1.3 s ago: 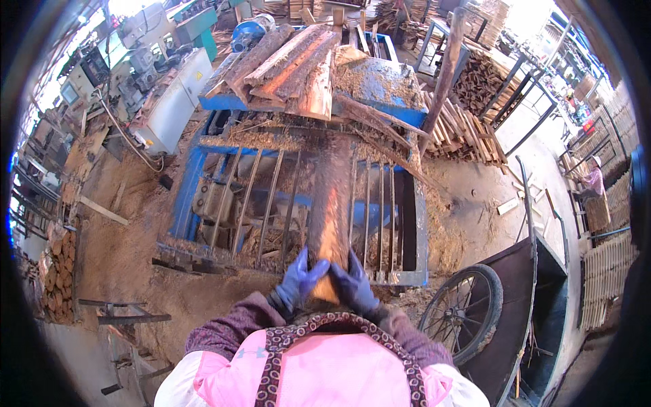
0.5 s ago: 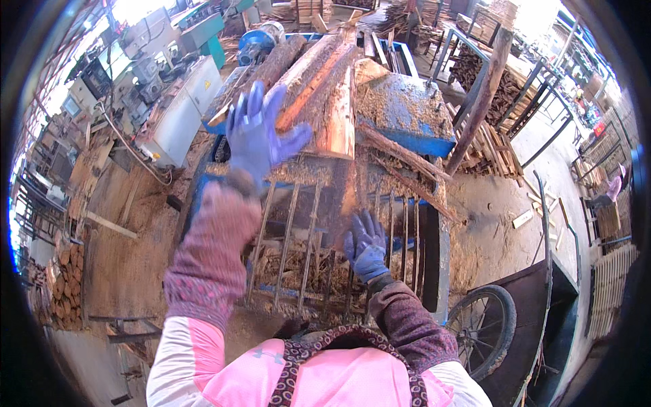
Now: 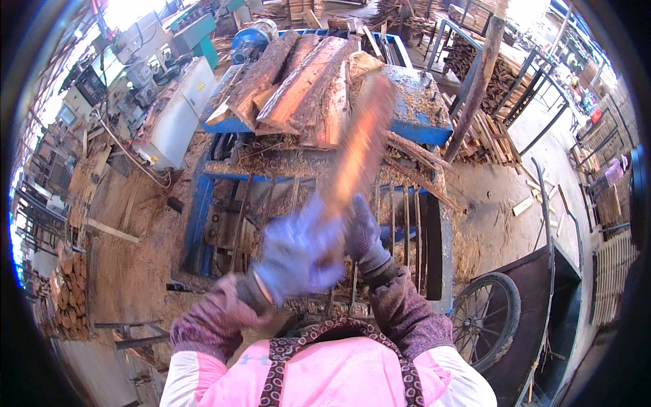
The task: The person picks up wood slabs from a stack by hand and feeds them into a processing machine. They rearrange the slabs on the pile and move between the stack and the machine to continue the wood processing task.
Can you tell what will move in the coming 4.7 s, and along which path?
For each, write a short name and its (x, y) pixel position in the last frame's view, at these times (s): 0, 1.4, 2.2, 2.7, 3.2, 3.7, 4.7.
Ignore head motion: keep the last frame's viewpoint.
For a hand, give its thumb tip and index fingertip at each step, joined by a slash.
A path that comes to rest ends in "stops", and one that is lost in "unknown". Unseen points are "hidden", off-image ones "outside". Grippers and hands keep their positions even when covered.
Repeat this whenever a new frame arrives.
narrow bark slab with orange stripe: (356, 158) (357, 208) hidden hidden hidden hidden hidden
orange-brown bark slab: (303, 83) (303, 83) (344, 141) (410, 279) (322, 221) (324, 197) hidden
pale pinkish half-round slab: (332, 107) (332, 107) (332, 107) (332, 107) (332, 107) (332, 107) (339, 236)
left hand: (330, 253)/(339, 210) (332, 280)/(346, 254) (324, 219)/(328, 173) (362, 327)/(384, 317) (313, 290)/(323, 258) (320, 251)/(328, 222) (332, 297)/(317, 261)
right hand: (349, 212)/(342, 204) (347, 275)/(356, 253) (358, 182)/(347, 176) (402, 282)/(392, 280) (324, 227)/(321, 231) (345, 160)/(337, 163) (338, 264)/(334, 266)

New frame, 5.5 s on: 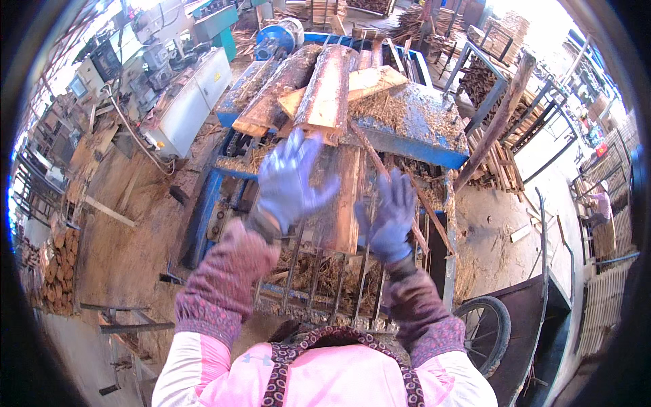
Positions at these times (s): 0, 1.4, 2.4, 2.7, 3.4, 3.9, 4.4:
peeled slab with bark edges: (327, 90) (338, 235) (357, 157) hidden hidden hidden hidden
slab with yellow cut face and orange-striped back: (355, 86) (355, 86) (369, 91) (360, 191) (346, 236) (348, 186) hidden
reddish-brown bark slab: hidden (358, 85) (358, 85) (358, 85) (358, 85) (358, 85) (364, 226)
left hand: (336, 184)/(319, 143) (318, 303)/(334, 269) (339, 120)/(335, 110) (317, 245)/(325, 239) (322, 301)/(324, 260) (319, 148)/(329, 114) (324, 313)/(332, 285)
right hand: (364, 203)/(386, 176) (337, 258)/(334, 248) (356, 236)/(368, 216) (362, 239)/(355, 227) (337, 282)/(352, 262) (344, 219)/(357, 200) (335, 275)/(333, 269)

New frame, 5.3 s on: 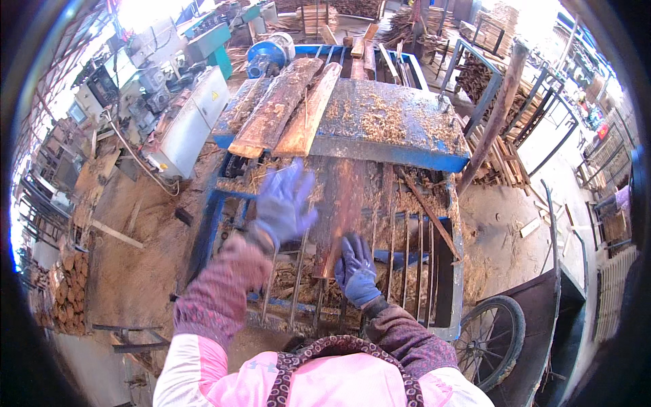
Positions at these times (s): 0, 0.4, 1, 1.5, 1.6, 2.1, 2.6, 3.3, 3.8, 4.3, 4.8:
reddish-brown bark slab: (341, 214) (362, 191) hidden hidden hidden hidden hidden hidden hidden hidden hidden
narrow pale wood slab: (309, 110) (333, 171) (365, 247) (366, 216) (368, 201) (366, 174) hidden hidden hidden hidden hidden
wide rough brown bark slab: (277, 106) (277, 106) (277, 106) (277, 106) (277, 106) (304, 153) (348, 262) (331, 187) hidden hidden hidden
sawdust-covered slab with pale cut face: hidden hidden hidden hidden hidden (274, 106) (274, 106) (274, 106) (324, 216) (347, 248) (343, 200)
left hand: (315, 216)/(313, 179) (337, 247)/(336, 218) (347, 319)/(355, 284) (329, 230)/(324, 193) (300, 163)/(284, 125) (303, 241)/(291, 195) (326, 322)/(335, 290) (278, 169)/(275, 137) (303, 300)/(294, 266) (333, 320)/(329, 280) (328, 266)/(331, 234)
right hand: (341, 260)/(346, 238) (353, 239)/(352, 225) (360, 273)/(354, 277) (363, 259)/(367, 239) (369, 243)/(375, 223) (315, 230)/(315, 216) (337, 285)/(333, 289) (343, 242)/(348, 220) (329, 270)/(328, 259) (338, 276)/(344, 267) (341, 248)/(351, 225)

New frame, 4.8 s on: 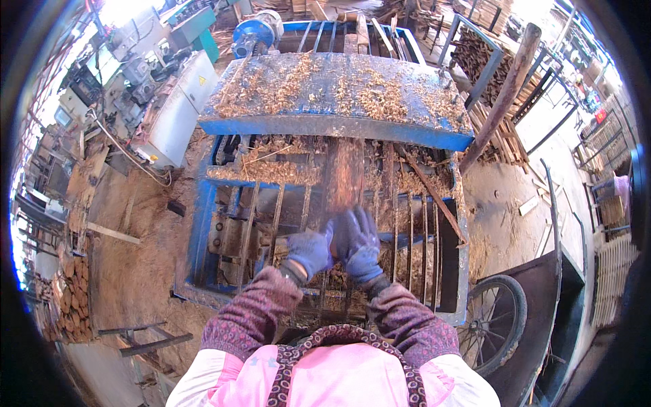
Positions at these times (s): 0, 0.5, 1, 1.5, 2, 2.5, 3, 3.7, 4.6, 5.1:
sawdust-covered slab with pale cut face: (344, 183) (346, 157) hidden hidden hidden hidden hidden hidden hidden hidden
left hand: (330, 253)/(331, 218) (270, 206)/(263, 189) (197, 266)/(186, 262) (199, 270)/(187, 261) (211, 266)/(203, 259) (151, 322)/(151, 317) (114, 335)/(116, 339) (103, 334)/(104, 335) (75, 282)/(77, 276) (65, 287)/(68, 286)
right hand: (343, 233)/(353, 209) (312, 328)/(311, 315) (266, 322)/(261, 320) (275, 259)/(274, 257) (245, 302)/(247, 300) (236, 298)/(242, 296) (126, 275)/(127, 275) (78, 276)/(81, 278) (65, 264)/(68, 259) (64, 266)/(68, 269)

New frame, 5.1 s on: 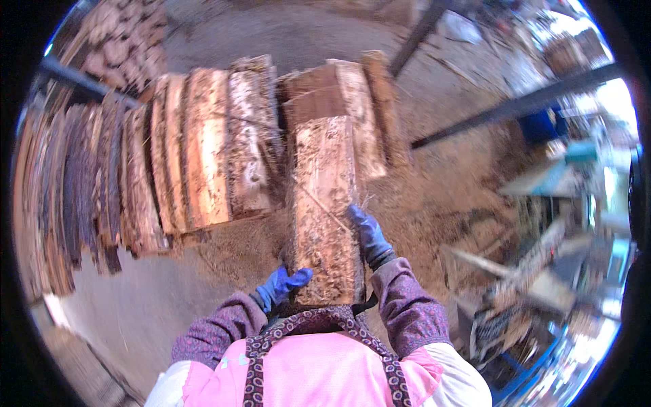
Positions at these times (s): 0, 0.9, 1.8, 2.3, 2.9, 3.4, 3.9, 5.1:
wide pale slab with flaky bark: (325, 211) (509, 306) hidden hidden hidden hidden hidden hidden
wide flat reddish slabs: (313, 99) (313, 99) (305, 136) (341, 197) (537, 337) (534, 321) (553, 306) hidden
left hand: (305, 272)/(309, 262) (445, 341)/(466, 317) (293, 181)/(301, 184) (309, 206)/(316, 206) (498, 305)/(503, 286) (443, 318)/(445, 299) (365, 282)/(360, 283) (184, 235)/(201, 242)
right hand: (354, 207)/(345, 208) (498, 326)/(503, 321) (328, 178)/(337, 172) (344, 265)/(355, 257) (465, 354)/(485, 345) (520, 312)/(532, 306) (429, 322)/(437, 311) (305, 172)/(308, 175)

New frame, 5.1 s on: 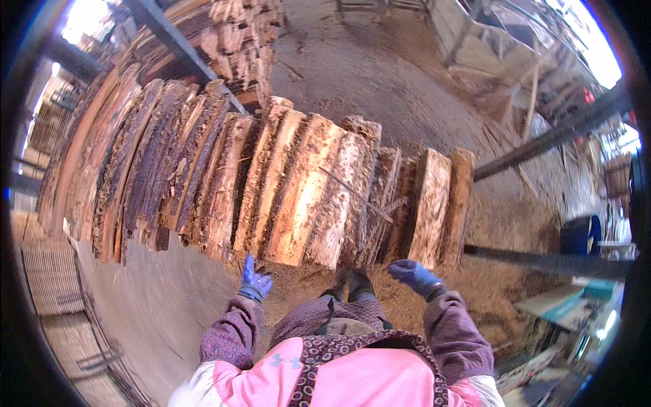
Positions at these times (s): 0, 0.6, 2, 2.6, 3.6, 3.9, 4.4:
bundle of orange bark-edged slabs: (288, 185) (286, 180) (364, 254) outside outside outside outside
left hand: (250, 255)/(258, 262) (237, 245)/(251, 236) (304, 268)/(333, 264) (442, 389)/(442, 392) outside outside outside
right hand: (391, 268)/(389, 268) (321, 189)/(324, 194) (389, 262)/(366, 247) outside outside outside outside

